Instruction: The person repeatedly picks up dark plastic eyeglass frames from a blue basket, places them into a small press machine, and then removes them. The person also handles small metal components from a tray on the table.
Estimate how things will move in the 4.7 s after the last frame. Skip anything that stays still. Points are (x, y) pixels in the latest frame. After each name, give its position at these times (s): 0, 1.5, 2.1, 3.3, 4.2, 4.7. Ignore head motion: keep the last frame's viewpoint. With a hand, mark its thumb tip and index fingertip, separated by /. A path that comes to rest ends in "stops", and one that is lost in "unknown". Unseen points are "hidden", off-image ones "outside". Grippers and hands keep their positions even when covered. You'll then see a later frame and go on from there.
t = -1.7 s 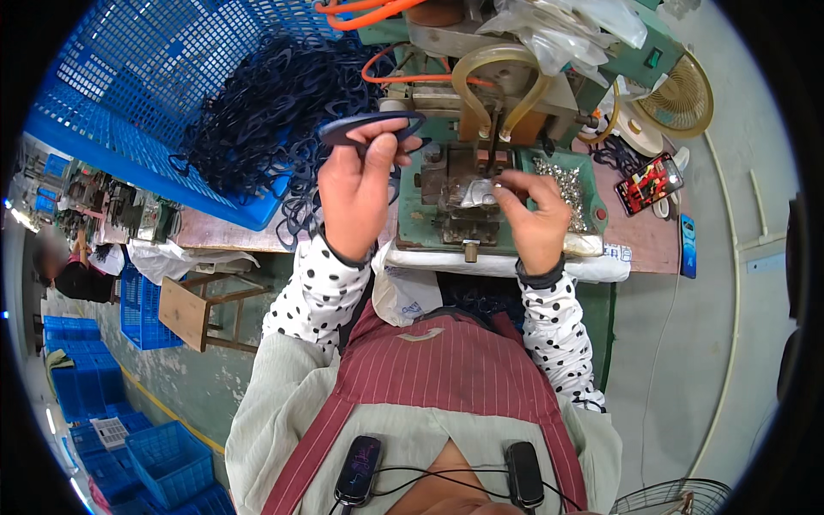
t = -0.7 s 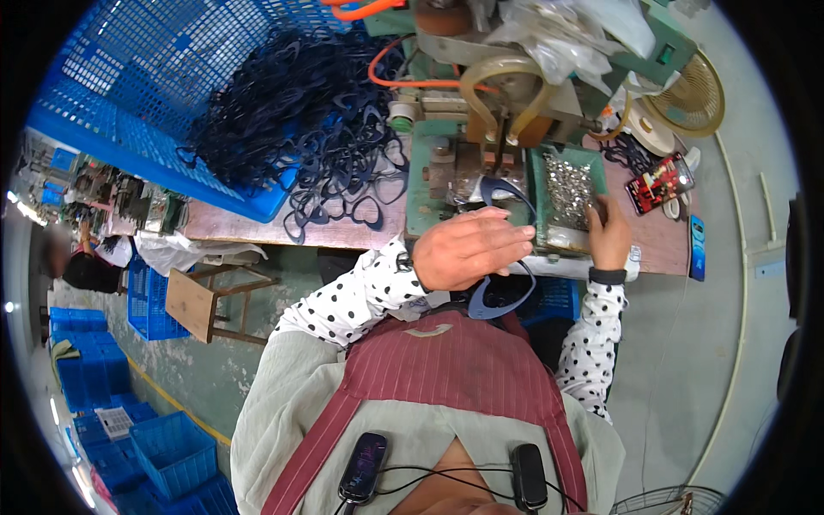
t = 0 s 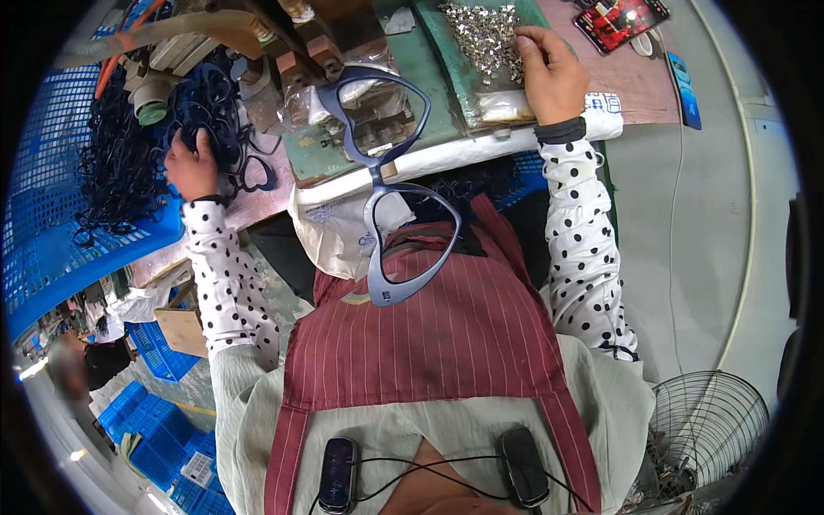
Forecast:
navy heart-shaped eyeglass frame: hidden (348, 162) (432, 144) (429, 138) hidden hidden
navy heart-shaped eyeglass frame: hidden hidden hidden hidden (420, 145) (437, 136)
left hand: (200, 129)/(177, 127) (334, 174)/(328, 152) (429, 179)/(442, 144) (196, 143)/(192, 131) (396, 183)/(405, 157) (426, 176)/(434, 138)
right hand: (522, 38)/(519, 32) (375, 53)/outside (504, 56)/(514, 44) (479, 37)/(468, 21) (394, 38)/outside (516, 58)/(526, 45)

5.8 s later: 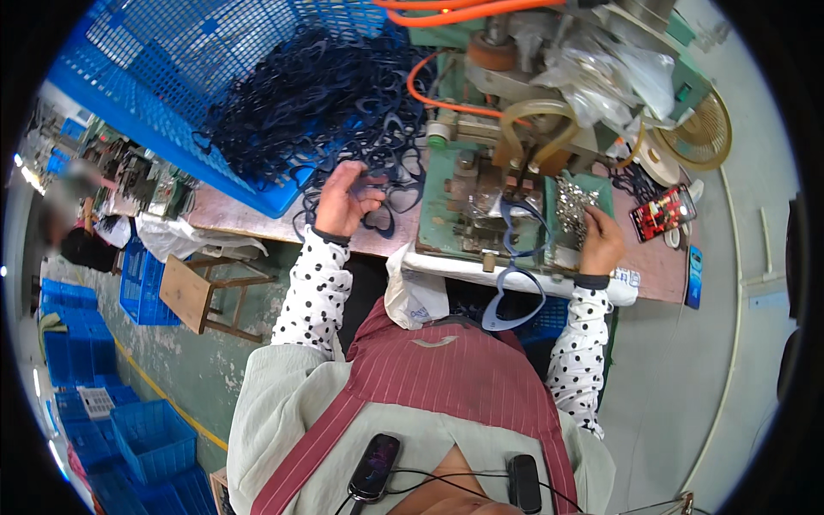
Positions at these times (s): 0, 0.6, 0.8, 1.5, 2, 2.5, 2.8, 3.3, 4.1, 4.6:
navy heart-shaped eyeglass frame: (366, 185) (395, 184) (428, 212) (507, 265) (512, 262) (512, 262) (512, 262) (517, 275) hidden hidden
navy heart-shaped eyeglass frame: hidden hidden hidden hidden hidden hidden (445, 218) (485, 260) (503, 265) (496, 264)
left hand: (343, 163)/(360, 166) (400, 181)/(403, 164) (439, 210)/(446, 183) (510, 277)/(534, 260) (383, 185)/(393, 170) (358, 155)/(358, 146) (449, 215)/(476, 200) (509, 276)/(531, 263) (505, 276)/(537, 272) (391, 156)/(389, 149)
right hand: (587, 215)/(589, 208) (524, 208)/(543, 183) (515, 196)/(540, 172) (584, 236)/(597, 226) (595, 221)/(596, 219) (592, 218)/(593, 218) (562, 205)/(563, 193) (520, 201)/(543, 178) (582, 236)/(596, 224) (576, 221)/(582, 220)

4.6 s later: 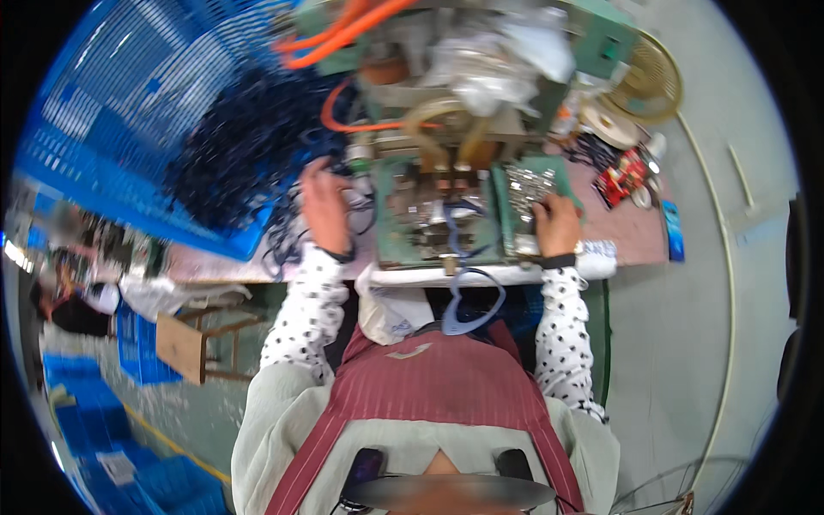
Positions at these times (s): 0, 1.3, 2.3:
navy heart-shaped eyeglass frame: hidden (309, 175) (466, 263)
left hand: (337, 182)/(335, 175) (317, 187)/(320, 183) (463, 273)/(482, 260)
right hand: (535, 205)/(541, 202) (462, 203)/(484, 174) (513, 180)/(534, 158)

